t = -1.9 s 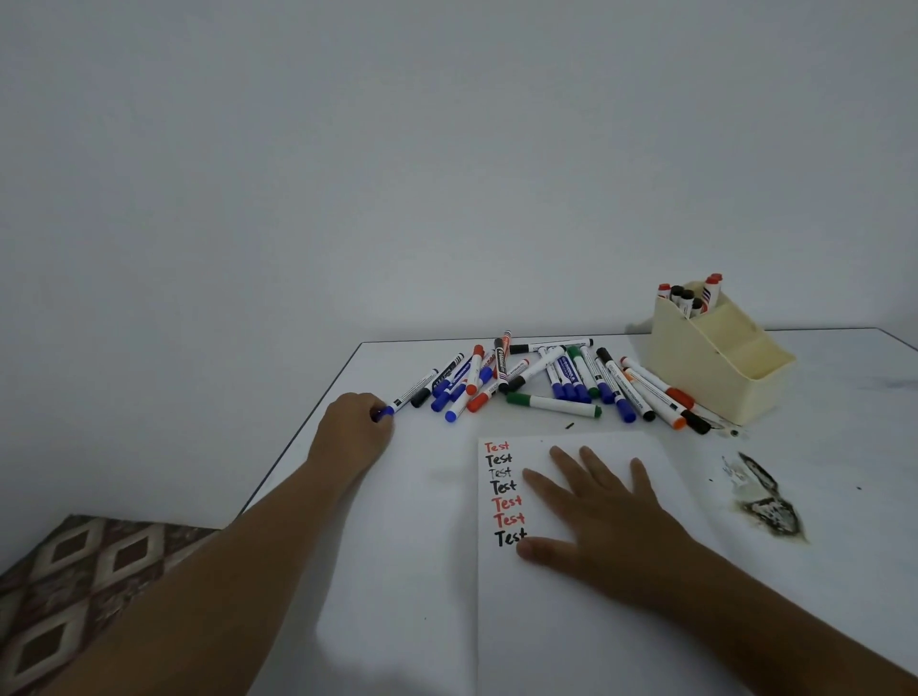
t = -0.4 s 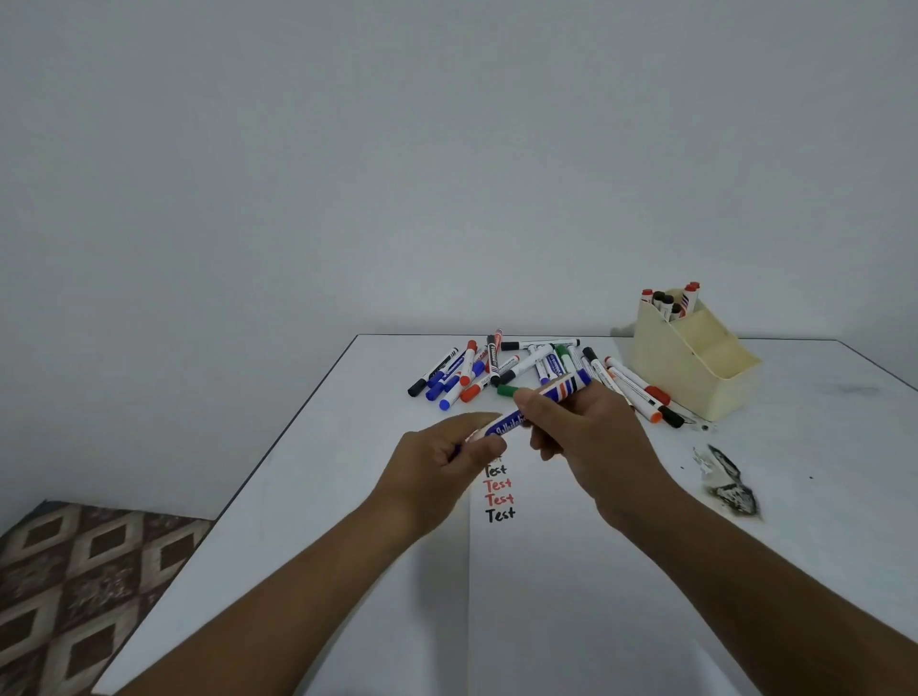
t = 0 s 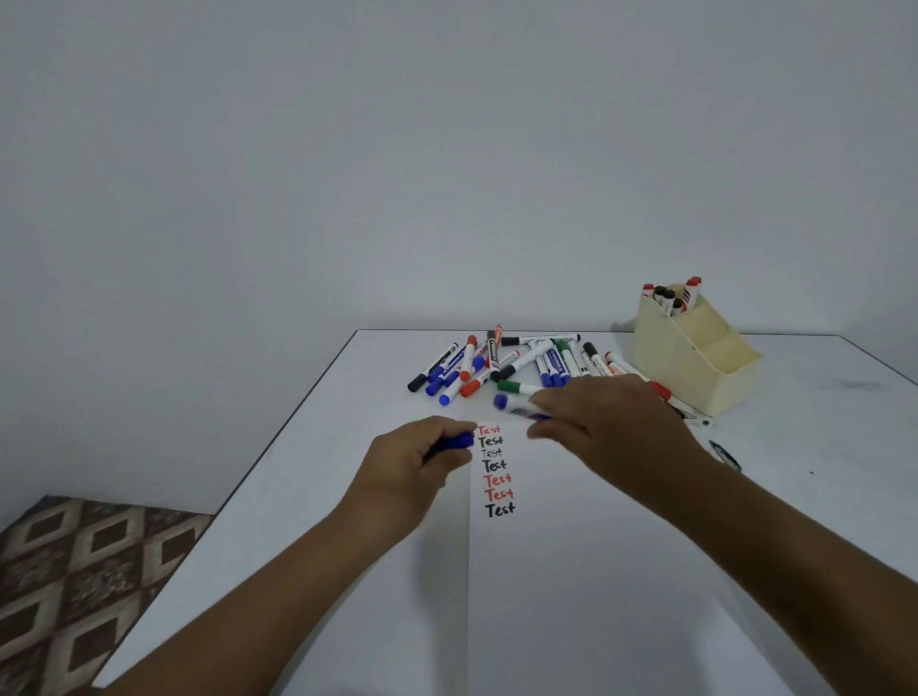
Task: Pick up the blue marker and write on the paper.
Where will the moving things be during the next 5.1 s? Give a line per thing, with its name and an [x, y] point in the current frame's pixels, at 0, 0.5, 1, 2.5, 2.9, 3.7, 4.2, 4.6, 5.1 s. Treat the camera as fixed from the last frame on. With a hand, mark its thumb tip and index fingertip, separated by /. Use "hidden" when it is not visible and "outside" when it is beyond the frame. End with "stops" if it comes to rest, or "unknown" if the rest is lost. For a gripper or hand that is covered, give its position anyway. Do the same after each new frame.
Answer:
blue whiteboard marker: [534, 409] [509, 445] [507, 464] [559, 467] [561, 468] [570, 464] [586, 451] [554, 411] [497, 482]
left hand: [459, 448]/[473, 427] [465, 448]/[482, 423] [488, 481]/[491, 437] [480, 569]/[479, 476] [481, 569]/[480, 476] [481, 570]/[480, 477] [482, 568]/[479, 477] [483, 561]/[470, 461] [455, 495]/[459, 453]
right hand: [526, 420]/[534, 408] [524, 476]/[527, 442] [529, 484]/[525, 452] [503, 492]/[516, 492] [503, 495]/[518, 496] [517, 487]/[527, 492] [530, 480]/[537, 472] [541, 453]/[554, 402] [524, 502]/[513, 472]

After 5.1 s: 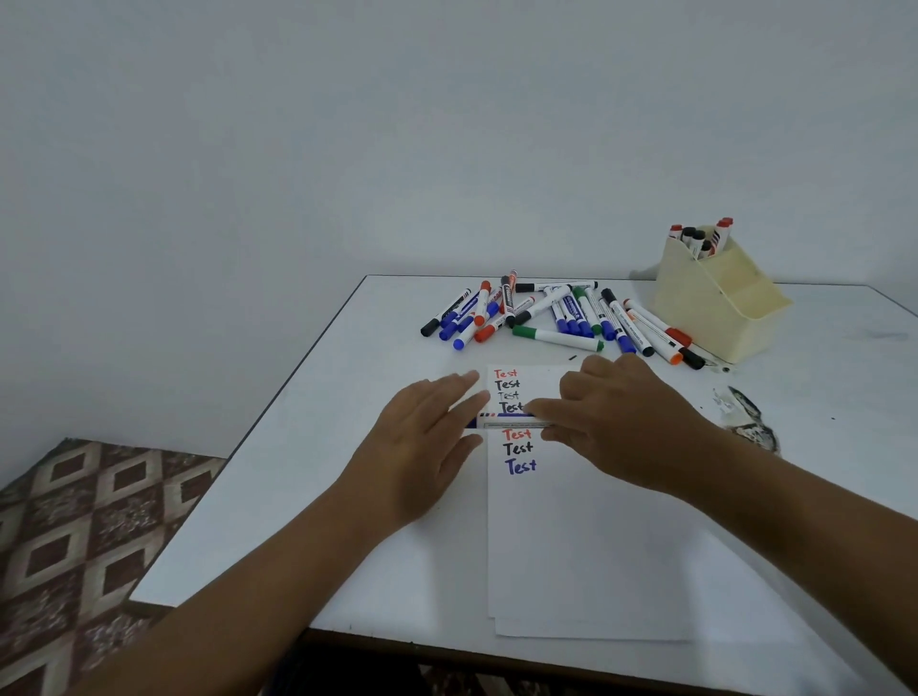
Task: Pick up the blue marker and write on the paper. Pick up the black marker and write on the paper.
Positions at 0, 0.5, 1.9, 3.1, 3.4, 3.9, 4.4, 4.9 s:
blue whiteboard marker: [516, 420] [506, 422] [514, 419] [759, 169] [722, 219] [702, 237] stops
left hand: [476, 432]/[478, 392] [471, 429]/[481, 410] [448, 446]/[459, 430] [526, 396]/[505, 359] [525, 396]/[505, 359] [528, 396]/[507, 361] [524, 376]/[505, 351] [428, 326]/[437, 326]
right hand: [544, 441]/[533, 412] [539, 443]/[529, 415] [485, 432]/[485, 411] [769, 167]/[781, 132] [739, 209]/[718, 194] [711, 254]/[716, 207] [543, 426]/[545, 354] [536, 438]/[534, 375]

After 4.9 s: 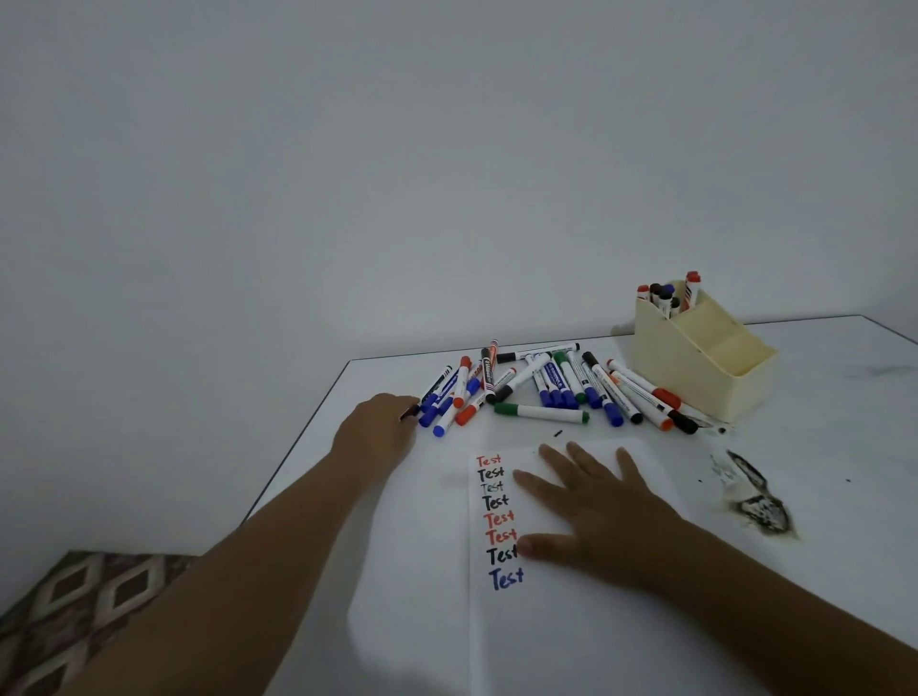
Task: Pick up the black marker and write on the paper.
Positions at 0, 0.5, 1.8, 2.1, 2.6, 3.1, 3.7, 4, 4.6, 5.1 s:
black whiteboard marker: [427, 393] [398, 404] [523, 439] [523, 434] [496, 485] [495, 506] [511, 508] [585, 460] [572, 515] [573, 517]
left hand: [405, 415]/[416, 413] [368, 433]/[375, 444] [490, 482]/[468, 425] [437, 497]/[448, 461] [449, 508]/[461, 463] [461, 526]/[473, 475] [457, 557]/[454, 460] [493, 626]/[483, 519] [494, 641]/[484, 524] [493, 648]/[484, 525]
right hand: [520, 542]/[515, 463] [520, 542]/[520, 459] [511, 438]/[509, 436] [527, 469]/[521, 440] [544, 506]/[515, 467] [556, 524]/[512, 490] [533, 490]/[520, 490] [538, 476]/[548, 464] [532, 525]/[530, 548] [528, 530]/[526, 551]

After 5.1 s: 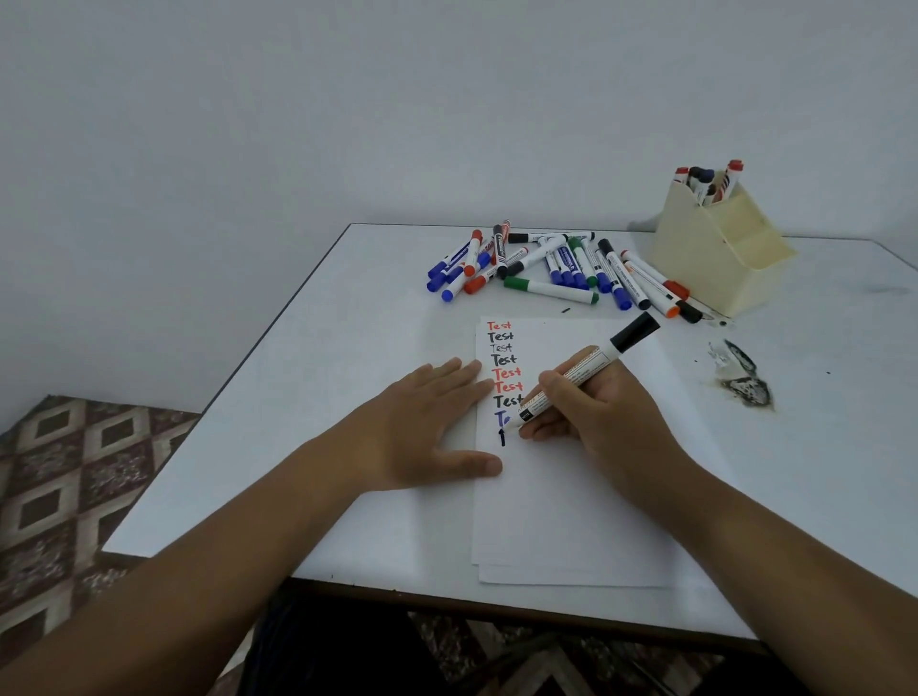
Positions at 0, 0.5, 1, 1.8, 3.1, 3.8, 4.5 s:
black whiteboard marker: [581, 372] [587, 375] [597, 372] [606, 370] [487, 365] [514, 308] [501, 346]
left hand: [498, 464]/[492, 374] [498, 466]/[486, 369] [500, 465]/[487, 370] [498, 463]/[487, 369] [472, 391]/[469, 354] [436, 368]/[445, 326] [440, 377]/[454, 362]
right hand: [541, 374]/[535, 393] [550, 377]/[548, 398] [556, 374]/[556, 395] [569, 372]/[567, 392] [521, 393]/[513, 347] [505, 335]/[503, 314] [515, 361]/[530, 338]

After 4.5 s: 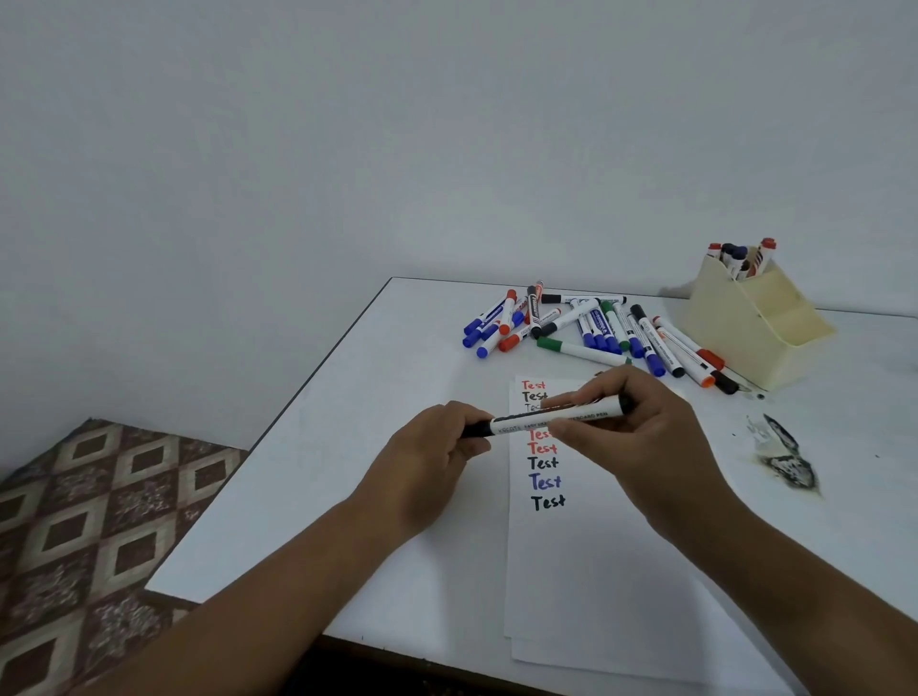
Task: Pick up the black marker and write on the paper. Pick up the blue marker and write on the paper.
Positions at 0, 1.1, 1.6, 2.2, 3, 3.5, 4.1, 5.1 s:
black whiteboard marker: [545, 418] [819, 188] [780, 227] [756, 260] stops
blue whiteboard marker: [485, 316] [485, 316] [485, 316] [485, 316] [487, 314] [470, 313] [525, 327] [609, 353]
left hand: [476, 437]/[491, 422] [550, 399]/[528, 363] [548, 404]/[531, 371] [549, 398]/[531, 369] [453, 330]/[468, 325] [437, 329]/[435, 337] [482, 367]/[488, 356] [559, 395]/[534, 341]
right hand: [554, 428]/[570, 407] [840, 166]/[854, 114] [791, 216]/[785, 195] [673, 307]/[670, 260] [565, 473]/[563, 402] [565, 472]/[563, 403] [563, 469]/[564, 395] [613, 333]/[597, 333]

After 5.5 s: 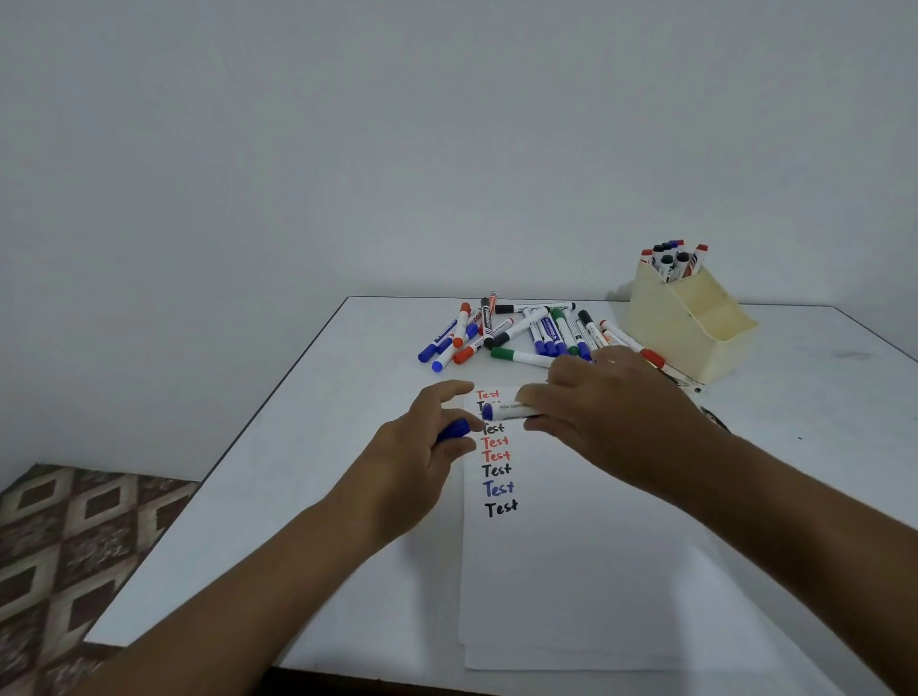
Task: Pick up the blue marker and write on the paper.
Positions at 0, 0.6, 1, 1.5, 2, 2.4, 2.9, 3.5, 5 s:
blue whiteboard marker: [522, 410] [501, 431] [500, 451] [490, 463] [498, 449] [496, 447] [495, 450] [538, 462] [563, 469]
left hand: [467, 433]/[471, 380] [477, 442]/[493, 382] [483, 456]/[496, 391] [477, 477]/[480, 413] [475, 464]/[449, 416] [458, 454]/[460, 429] [457, 449]/[455, 450] [509, 519]/[479, 411] [487, 563]/[476, 458]
right hand: [527, 426]/[532, 406] [531, 456]/[520, 421] [528, 475]/[519, 441] [521, 480]/[504, 453] [513, 467]/[510, 434] [505, 471]/[505, 439] [516, 469]/[513, 439] [541, 433]/[541, 426] [501, 500]/[516, 492]

